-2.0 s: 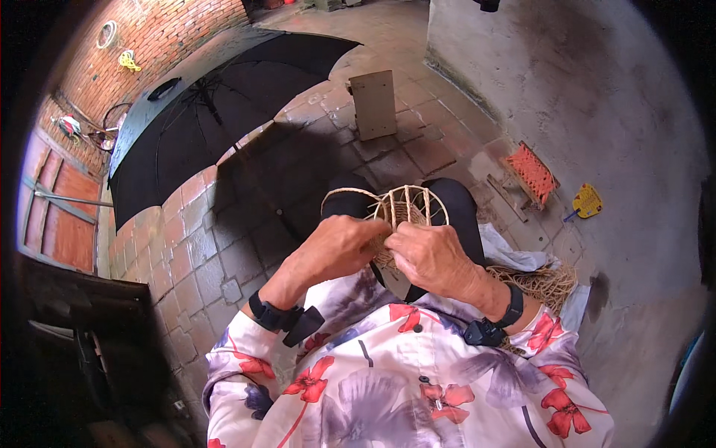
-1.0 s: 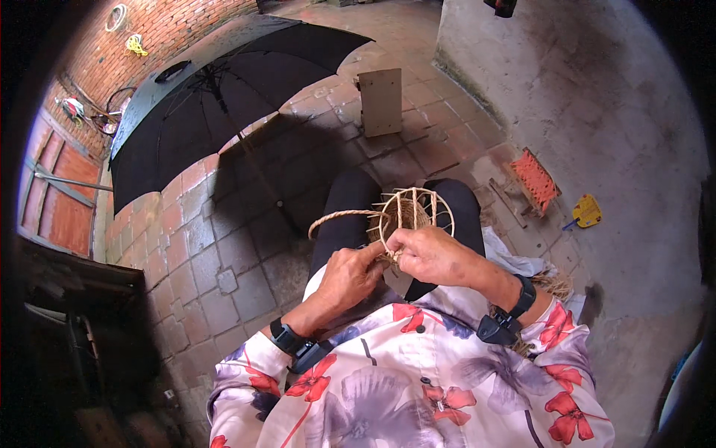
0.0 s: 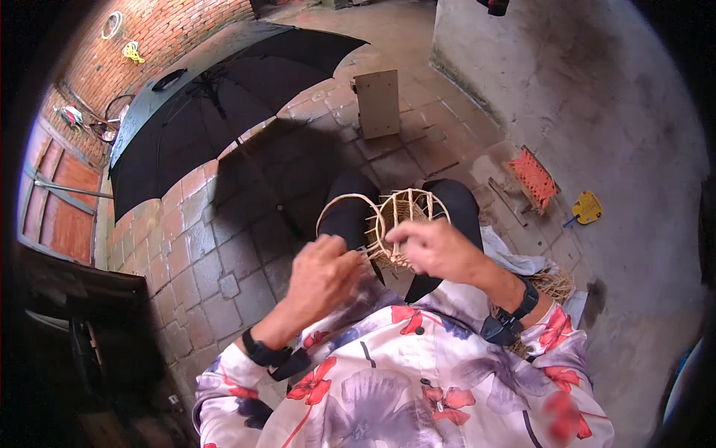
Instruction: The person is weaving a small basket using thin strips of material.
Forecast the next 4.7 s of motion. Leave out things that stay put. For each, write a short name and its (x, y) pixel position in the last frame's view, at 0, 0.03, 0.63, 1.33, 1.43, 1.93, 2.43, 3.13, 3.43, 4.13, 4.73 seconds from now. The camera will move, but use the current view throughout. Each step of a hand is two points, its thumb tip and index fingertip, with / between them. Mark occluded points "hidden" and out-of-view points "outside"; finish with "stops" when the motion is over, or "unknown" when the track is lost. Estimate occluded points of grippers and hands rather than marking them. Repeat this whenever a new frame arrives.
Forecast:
twisted straw weaving strand: (347, 196) (346, 199) (406, 175) (413, 161) (398, 135) (351, 172) (357, 193) (421, 212) (387, 200) (430, 216) (446, 235)
left hand: (361, 272)/(355, 266) (358, 270)/(350, 266) (214, 217)/(215, 219) (387, 247)/(375, 248) (389, 245)/(375, 249) (382, 241)/(375, 240) (390, 263)/(387, 243) (415, 250)/(414, 242) (416, 245)/(411, 240) (416, 268)/(418, 244) (417, 238)/(429, 231)
right hand: (408, 245)/(396, 239) (413, 238)/(400, 233) (450, 221)/(444, 231) (449, 207)/(449, 209) (426, 190)/(423, 189) (386, 215)/(390, 209) (402, 234)/(400, 220) (474, 213)/(472, 213) (422, 199)/(422, 198) (471, 224)/(478, 210) (461, 237)/(464, 226)

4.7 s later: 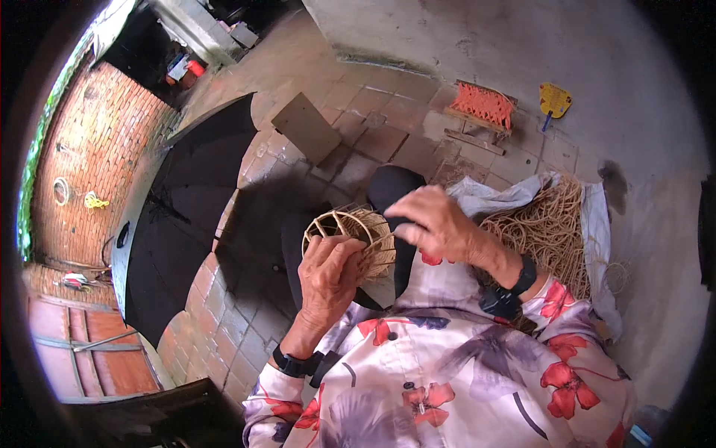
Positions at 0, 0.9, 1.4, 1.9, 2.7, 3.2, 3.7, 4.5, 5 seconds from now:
twisted straw weaving strand: (383, 236) (387, 229) (382, 222) (313, 197) (423, 234) (432, 220) (435, 220) (327, 208) (352, 222)
left hand: (356, 254)/(359, 244) (353, 256)/(384, 205) (360, 241)/(377, 208) (293, 187)/(301, 170) (375, 241)/(371, 238) (368, 239)/(370, 222) (364, 237)/(379, 215) (314, 209)/(311, 189) (339, 253)/(342, 215)
right hand: (399, 230)/(396, 217) (387, 249)/(383, 244) (384, 240)/(385, 226) (371, 230)/(368, 220) (450, 221)/(465, 241) (399, 257)/(400, 250) (382, 248)/(391, 245) (352, 203)/(338, 205) (358, 232)/(359, 226)

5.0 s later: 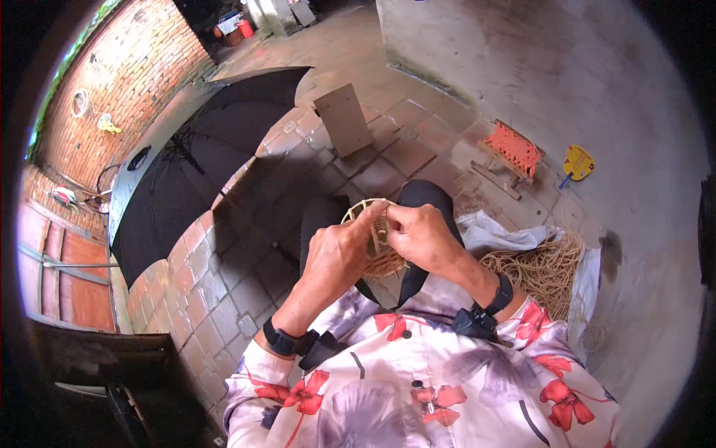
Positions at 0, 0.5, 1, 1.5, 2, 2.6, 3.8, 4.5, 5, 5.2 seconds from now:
small woven basket: (377, 239) (366, 240) (349, 248) (358, 246) (372, 238) (359, 244) (373, 240) stops
twisted straw weaving strand: (386, 217) (353, 237) (330, 251) (310, 243) (250, 230) (405, 283) (326, 273) (337, 273) stops
left hand: (367, 242)/(383, 207) (348, 239)/(345, 209) (321, 255)/(314, 227) (292, 240)/(289, 239) (243, 232)/(261, 232) (386, 298)/(403, 300) (303, 278)/(293, 261) (340, 275)/(339, 270) stops
right hand: (389, 228)/(392, 223) (387, 212)/(391, 200) (366, 201)/(362, 218) (355, 223)/(353, 218) (407, 205)/(403, 203) (379, 240)/(370, 235) (399, 274)/(388, 235) (371, 245)/(362, 239) (358, 219)/(346, 194) (356, 209)/(343, 185)

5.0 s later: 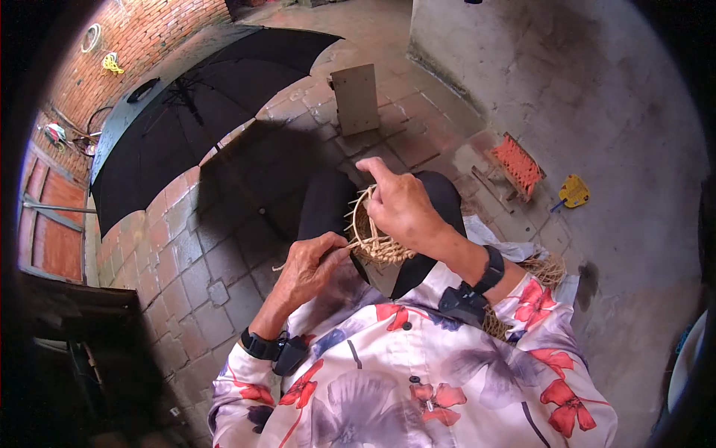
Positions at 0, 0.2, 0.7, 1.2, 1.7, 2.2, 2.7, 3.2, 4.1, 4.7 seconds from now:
twisted straw weaving strand: (338, 249) (339, 247) (348, 257) (351, 242) (449, 183) (405, 175) (357, 260) (331, 213) (475, 193) (360, 197)
left hand: (345, 253)/(343, 249) (344, 253)/(343, 247) (342, 262)/(337, 259) (349, 243)/(338, 237) (351, 237)/(351, 230) (363, 240)/(359, 234) (356, 244)/(358, 238) (355, 246)/(364, 234) (393, 234)/(391, 229) (362, 227)/(369, 221)
right hand: (373, 198)/(365, 169) (372, 187)/(364, 160) (423, 240)/(414, 232) (367, 250)/(363, 240) (422, 186)/(415, 202) (361, 193)/(359, 194) (360, 216)/(366, 206) (390, 229)/(382, 200) (465, 194)/(451, 198) (394, 220)/(390, 211)

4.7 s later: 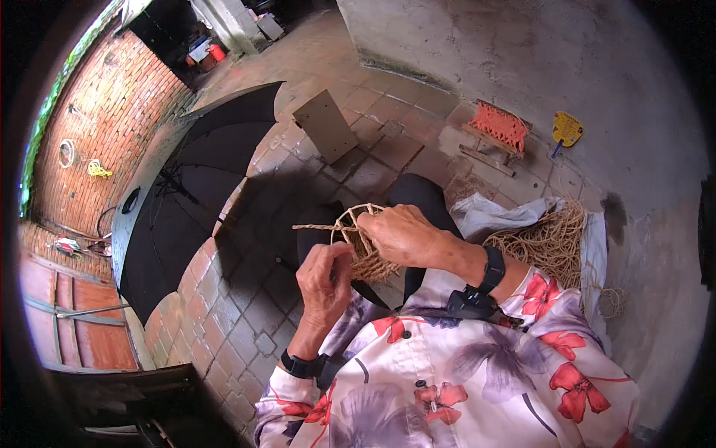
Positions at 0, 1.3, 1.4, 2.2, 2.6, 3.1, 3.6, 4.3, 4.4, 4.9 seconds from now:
twisted straw weaving strand: (339, 227) (409, 200) (411, 201) (407, 226) (365, 256) (381, 237) (374, 237) (333, 275) (327, 273) (342, 266)
left hand: (346, 255)/(348, 249) (387, 236)/(383, 228) (388, 236)/(384, 228) (397, 237)/(411, 222) (356, 270)/(356, 266) (350, 250)/(368, 213) (365, 250)/(376, 220) (312, 287)/(314, 284) (305, 280)/(306, 277) (335, 276)/(331, 263)
right hand: (377, 237)/(372, 230) (412, 228)/(407, 224) (405, 236)/(395, 231) (415, 231)/(402, 219) (365, 267)/(354, 255) (396, 236)/(398, 232) (384, 239)/(387, 234) (400, 237)/(380, 233) (405, 244)/(384, 241) (362, 263)/(356, 257)

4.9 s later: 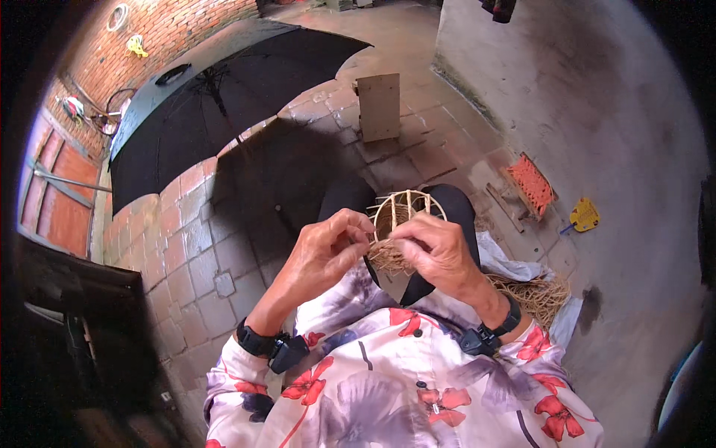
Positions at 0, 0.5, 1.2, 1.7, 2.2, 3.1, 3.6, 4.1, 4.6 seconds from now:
twisted straw weaving strand: (376, 243) (374, 248) (352, 250) (387, 228) (385, 238) hidden hidden (392, 222) (398, 222)
left hand: (363, 250)/(366, 236) (371, 254)/(368, 246) (337, 256)/(332, 252) (386, 227)/(384, 223) (376, 239)/(371, 241) (383, 244)/(380, 239) (387, 246)/(385, 239) (383, 232)/(394, 215) (388, 234)/(400, 212)
right hand: (397, 248)/(394, 240) (390, 247)/(393, 242) (425, 242)/(416, 235) (383, 236)/(387, 231) (399, 228)/(408, 225) (406, 230)/(387, 192) (407, 233)/(389, 211) (412, 240)/(404, 226) (430, 226)/(433, 218)

